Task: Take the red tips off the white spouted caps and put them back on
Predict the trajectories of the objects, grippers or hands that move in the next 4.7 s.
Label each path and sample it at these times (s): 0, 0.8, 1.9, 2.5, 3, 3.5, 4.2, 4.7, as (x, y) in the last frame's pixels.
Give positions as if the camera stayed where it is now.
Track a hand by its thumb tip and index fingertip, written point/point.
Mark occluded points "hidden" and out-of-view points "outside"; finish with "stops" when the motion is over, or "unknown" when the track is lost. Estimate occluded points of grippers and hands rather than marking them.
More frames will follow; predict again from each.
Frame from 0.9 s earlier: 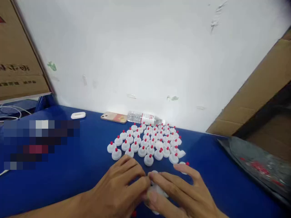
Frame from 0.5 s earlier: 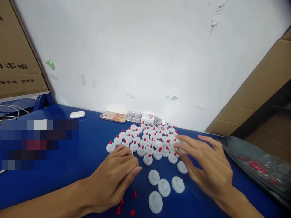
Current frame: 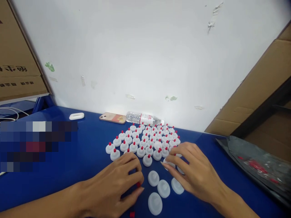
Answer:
white spouted cap: (169, 165) (164, 174) stops
white spouted cap: hidden hidden (178, 140) (154, 183) (152, 178) (180, 153) (178, 169) (177, 170)
left hand: (139, 188)/(141, 190) (139, 187)/(141, 194) (135, 176)/(139, 185) (146, 186)/(144, 190) (143, 180)/(139, 195) (139, 184)/(140, 188) (135, 189)/(131, 195) (129, 150)/(123, 154)
right hand: (167, 162)/(167, 162) (166, 163)/(168, 168) (186, 145)/(184, 143) unknown

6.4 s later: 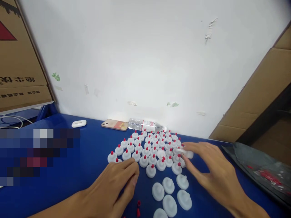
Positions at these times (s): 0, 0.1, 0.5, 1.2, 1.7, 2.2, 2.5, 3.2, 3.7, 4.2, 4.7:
white spouted cap: (187, 154) (188, 151) (197, 150) (196, 184) stops
white spouted cap: (185, 163) (185, 163) (185, 163) (185, 163) (186, 164) (187, 164) (189, 148) (160, 209) (154, 203) (193, 149) (189, 161)
small red tip: hidden hidden hidden hidden hidden hidden (182, 146) (146, 204) hidden hidden hidden
left hand: (134, 178)/(135, 189) (136, 184)/(138, 191) (137, 184)/(135, 194) (137, 184)/(144, 189) (135, 192)/(145, 193) (135, 182)/(141, 186) (137, 181)/(146, 177) (146, 203)/(149, 203) (139, 196)/(139, 214) (134, 176)/(127, 191) (134, 178)/(129, 190)
right hand: (186, 156)/(183, 149) (188, 154)/(186, 146) (192, 149)/(194, 147) (193, 173)/(200, 179) (181, 159)/(179, 152) (186, 162)/(184, 155) (190, 152)/(187, 143) (167, 212)/(152, 212) outside/(153, 209) (191, 151)/(185, 145) (190, 157)/(189, 160)

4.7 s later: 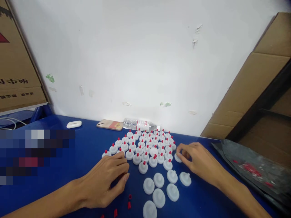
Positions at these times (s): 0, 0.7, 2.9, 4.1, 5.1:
white spouted cap: hidden hidden (149, 186) (175, 150) (175, 150)
white spouted cap: (110, 162) (110, 162) (110, 162) (119, 165) (147, 199)
left hand: (126, 174)/(120, 185) (127, 186)/(132, 191) (132, 193)/(125, 209) (120, 159)/(115, 168) (138, 199)/(131, 210)
right hand: (179, 153)/(179, 157) (178, 150)/(171, 145) (160, 197)/(150, 198) (178, 147)/(172, 144) (146, 209)/(142, 190)

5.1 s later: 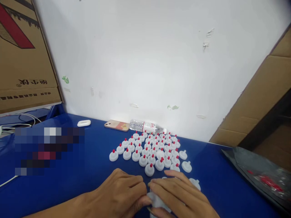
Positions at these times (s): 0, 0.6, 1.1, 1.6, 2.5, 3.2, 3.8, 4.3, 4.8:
white spouted cap: (157, 201) (195, 147) (193, 159) stops
white spouted cap: (114, 156) (114, 156) hidden hidden (159, 188) (195, 147) (189, 153) stops
white spouted cap: (127, 155) (127, 155) (127, 155) (127, 155) (127, 155) (127, 155) (128, 153) (138, 156) (159, 190)
small red tip: hidden hidden hidden hidden (128, 149) (128, 149) (128, 149) (134, 157) (151, 188)
left hand: (148, 200)/(140, 211) (135, 173)/(131, 180) (128, 149)/(123, 156) (120, 147)/(116, 156) (140, 188)/(139, 199) (134, 175)/(130, 182) (129, 150)/(130, 144) (134, 159)/(134, 161) (148, 188)/(151, 186)
right hand: (156, 211)/(152, 191) (193, 146)/(192, 147) (191, 152)/(192, 156) (194, 146)/(192, 147) (165, 187)/(157, 179) (194, 145)/(192, 146) (197, 143)/(192, 144) (185, 159)/(180, 155) (154, 198)/(152, 179)

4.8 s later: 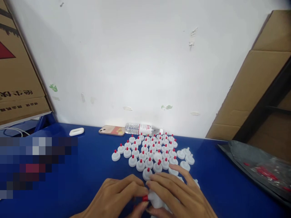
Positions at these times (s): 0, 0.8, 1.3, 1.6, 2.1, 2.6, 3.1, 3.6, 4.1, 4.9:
white spouted cap: (155, 199) (176, 163) (165, 172) (165, 177) stops
white spouted cap: (147, 174) (147, 174) (147, 174) (147, 174) (146, 177) (136, 181) outside outside (160, 212) (163, 171)
small red tip: hidden (148, 170) (148, 170) (148, 170) (142, 173) (136, 175) (145, 214) (145, 214) hidden hidden
left hand: (143, 198)/(147, 194) (132, 179)/(130, 186) (132, 186)/(133, 191) (134, 182)/(140, 179) (135, 185)/(151, 172) (136, 178)/(137, 178) (139, 217)/outside (148, 216)/(143, 211) (137, 217)/outside (131, 181)/(137, 185)
right hand: (150, 208)/(147, 186) (177, 163)/(173, 160) (170, 172)/(166, 172) (169, 175)/(166, 176) (169, 174)/(165, 177) (168, 184)/(161, 184) outside/(146, 195) (156, 215)/(146, 199) (169, 212)/(156, 201) (169, 171)/(162, 169)

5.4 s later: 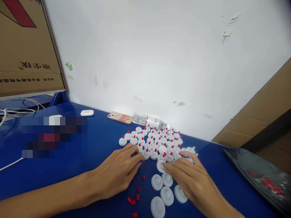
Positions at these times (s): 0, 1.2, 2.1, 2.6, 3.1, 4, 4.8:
white spouted cap: hidden (178, 155) (174, 173) (162, 207) (182, 153) hidden (181, 158)
white spouted cap: (179, 165) (179, 165) (179, 165) (179, 165) (179, 165) (180, 160) (169, 191)
left hand: (139, 162)/(144, 165) (137, 162)/(140, 166) (146, 178)/(140, 179) (146, 203)/(132, 215) (139, 164)/(142, 168) (130, 162)/(145, 161) (164, 217)/(153, 196)
right hand: (176, 170)/(163, 165) (183, 157)/(179, 157) (171, 177)/(168, 172) (163, 201)/(155, 196) (184, 153)/(176, 154) (182, 157)/(181, 157) unknown

